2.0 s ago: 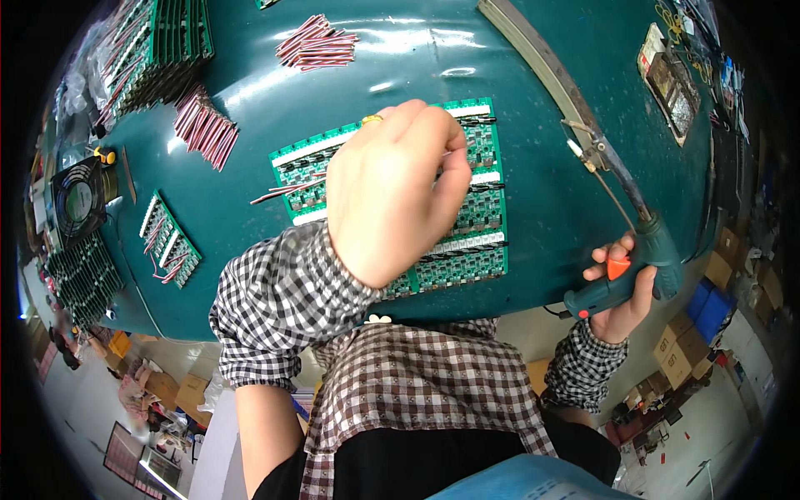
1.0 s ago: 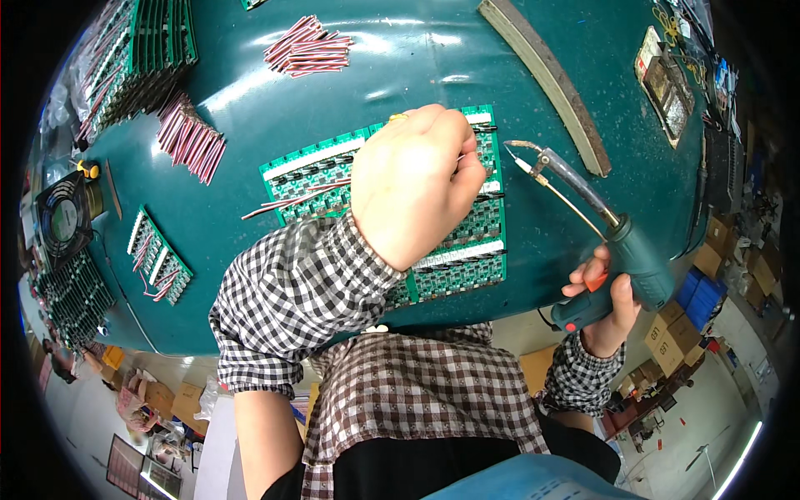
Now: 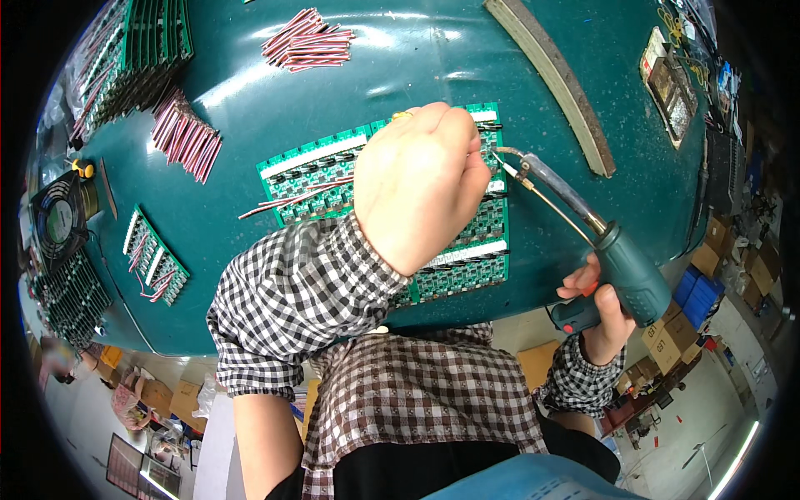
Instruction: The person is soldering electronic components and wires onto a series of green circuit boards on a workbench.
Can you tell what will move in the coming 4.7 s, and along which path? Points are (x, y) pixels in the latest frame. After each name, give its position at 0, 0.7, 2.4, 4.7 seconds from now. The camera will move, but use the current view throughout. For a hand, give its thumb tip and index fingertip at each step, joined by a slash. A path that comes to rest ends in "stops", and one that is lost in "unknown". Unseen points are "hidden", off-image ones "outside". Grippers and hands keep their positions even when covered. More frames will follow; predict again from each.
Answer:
right hand: (607, 287)/(591, 252) (600, 286)/(589, 252) (599, 294)/(592, 254) (588, 299)/(586, 258)

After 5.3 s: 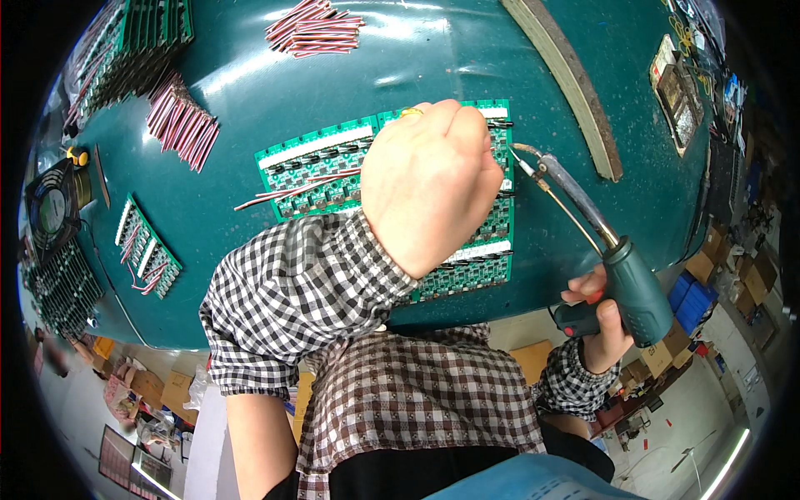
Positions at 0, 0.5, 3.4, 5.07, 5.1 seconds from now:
left hand: (473, 153)/(472, 151) (472, 150)/(472, 148) (474, 155)/(473, 151) (498, 150)/(481, 115) (498, 152)/(480, 116)
right hand: (606, 306)/(601, 259) (598, 309)/(593, 263) (609, 303)/(602, 257) (683, 244)/(667, 222) (682, 243)/(667, 221)

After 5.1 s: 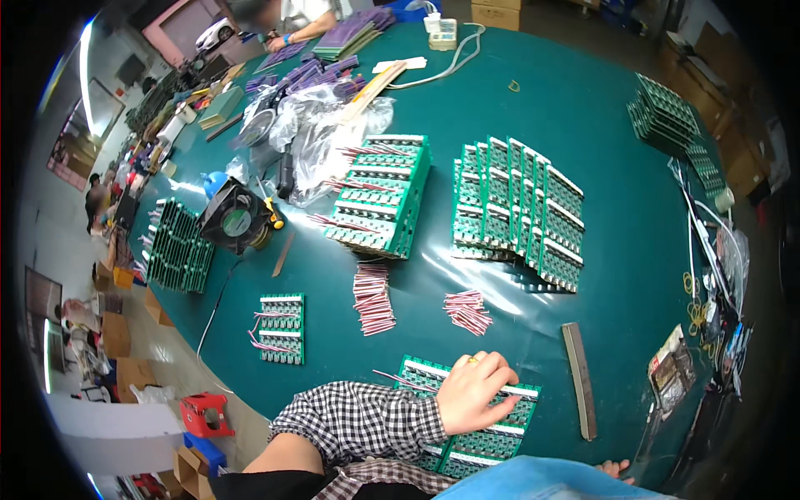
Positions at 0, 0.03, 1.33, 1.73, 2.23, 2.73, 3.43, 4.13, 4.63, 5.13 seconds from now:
short red, white and black wire: hidden hidden (501, 412) (499, 436) (498, 428) (499, 423) (502, 404) (493, 395) stops
left hand: (514, 401)/(514, 383) (514, 402)/(513, 383) (504, 391)/(515, 371) (503, 417)/(517, 392) (502, 411)/(511, 390) (502, 408)/(512, 386) (505, 387)/(524, 374) (448, 468)/(476, 446) (455, 462)/(483, 438) (481, 471)/(497, 448)
right hand: (636, 473)/(626, 459) (637, 473)/(628, 459) (630, 470)/(620, 453) (627, 472)/(618, 454) (629, 472)/(620, 453) (629, 473)/(620, 456) (628, 473)/(619, 456) (626, 466)/(618, 451) (630, 466)/(622, 451) (643, 426)/(634, 413)

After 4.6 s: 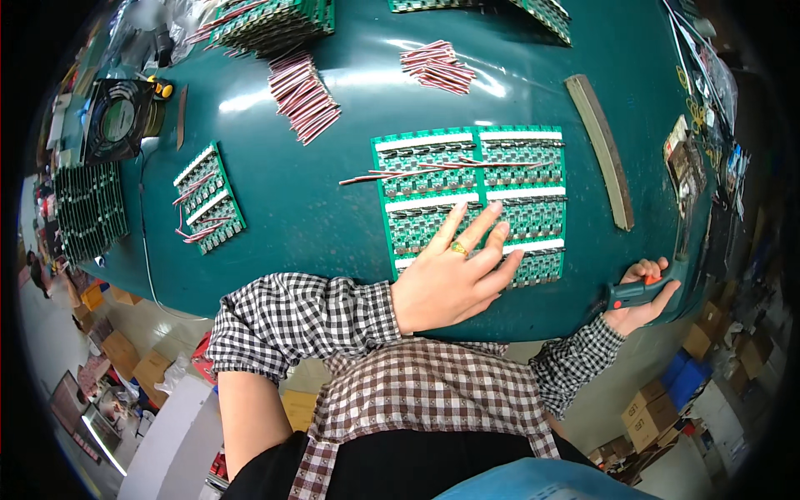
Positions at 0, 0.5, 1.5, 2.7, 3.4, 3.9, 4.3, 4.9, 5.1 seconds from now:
green soldering gun: (675, 275) hidden hidden (687, 240) (685, 241) (679, 233) (691, 241) (649, 271) (633, 281)
left hand: (489, 299)/(520, 257) (527, 305)/(541, 266) (512, 299)/(535, 266) (475, 290)/(497, 264) (478, 290)/(500, 261) (474, 270)/(493, 247) (492, 231)/(518, 198) (497, 212)/(517, 143) (500, 211)/(510, 151)
right hand: (676, 284)/(664, 264) (680, 237)/(666, 219) unknown

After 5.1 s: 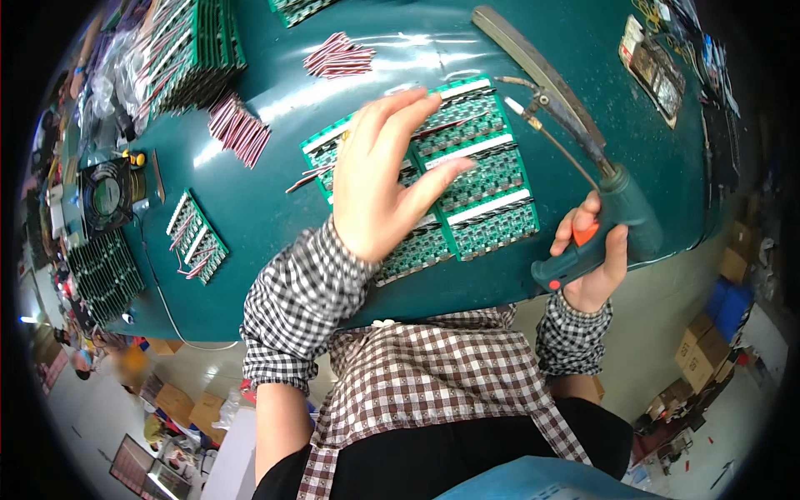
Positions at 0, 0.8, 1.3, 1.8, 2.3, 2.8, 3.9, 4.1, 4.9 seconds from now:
green soldering gun: (622, 200) (569, 191) (647, 170) (643, 173) (616, 197) (597, 190) (594, 181) stops
green circuit board panel: (475, 165) (475, 165) (475, 165) (475, 165) (491, 158) (482, 157) (475, 152) stops
red, white and black wire: hidden hidden hidden (281, 127) (335, 139) (394, 157) hidden hidden hidden
left hand: (449, 163)/(433, 102) (370, 135)/(392, 122) (282, 138)/(272, 137) (276, 130)/(269, 124) (369, 152)/(367, 145) (397, 158)/(392, 151) (451, 235)/(449, 224) (449, 235)/(447, 225) (452, 226)/(451, 215)
right hand: (625, 226)/(587, 197) (578, 226)/(535, 197) (654, 193)/(617, 167) (650, 198)/(613, 171) (624, 217)/(595, 190) (605, 211)/(574, 185) (600, 200)/(569, 173) stops

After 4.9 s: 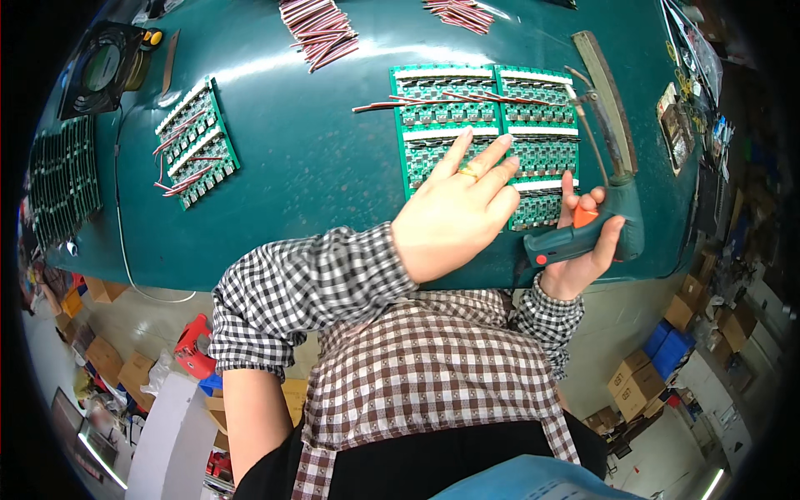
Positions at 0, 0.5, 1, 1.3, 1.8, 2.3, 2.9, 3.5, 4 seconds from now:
green soldering gun: (621, 203) (628, 222) (607, 237) (608, 242) (597, 251) (589, 257) (579, 259) stops
red, white and black wire: hidden (398, 171) (407, 171) (410, 169) (407, 168) (409, 169) (411, 165) stops
left hand: (490, 211)/(495, 199) (402, 170)/(398, 163) (410, 169)/(404, 164) (419, 169)/(412, 163) (416, 168)/(409, 163) (414, 168)/(410, 163) (418, 164)/(413, 157) stops
right hand: (627, 225)/(601, 196) (629, 253)/(602, 214) (603, 268)/(577, 230) (599, 271)/(579, 232) (584, 280)/(567, 242) (575, 288)/(563, 247) (566, 290)/(553, 254) (557, 296)/(551, 255) (561, 293)/(556, 252)

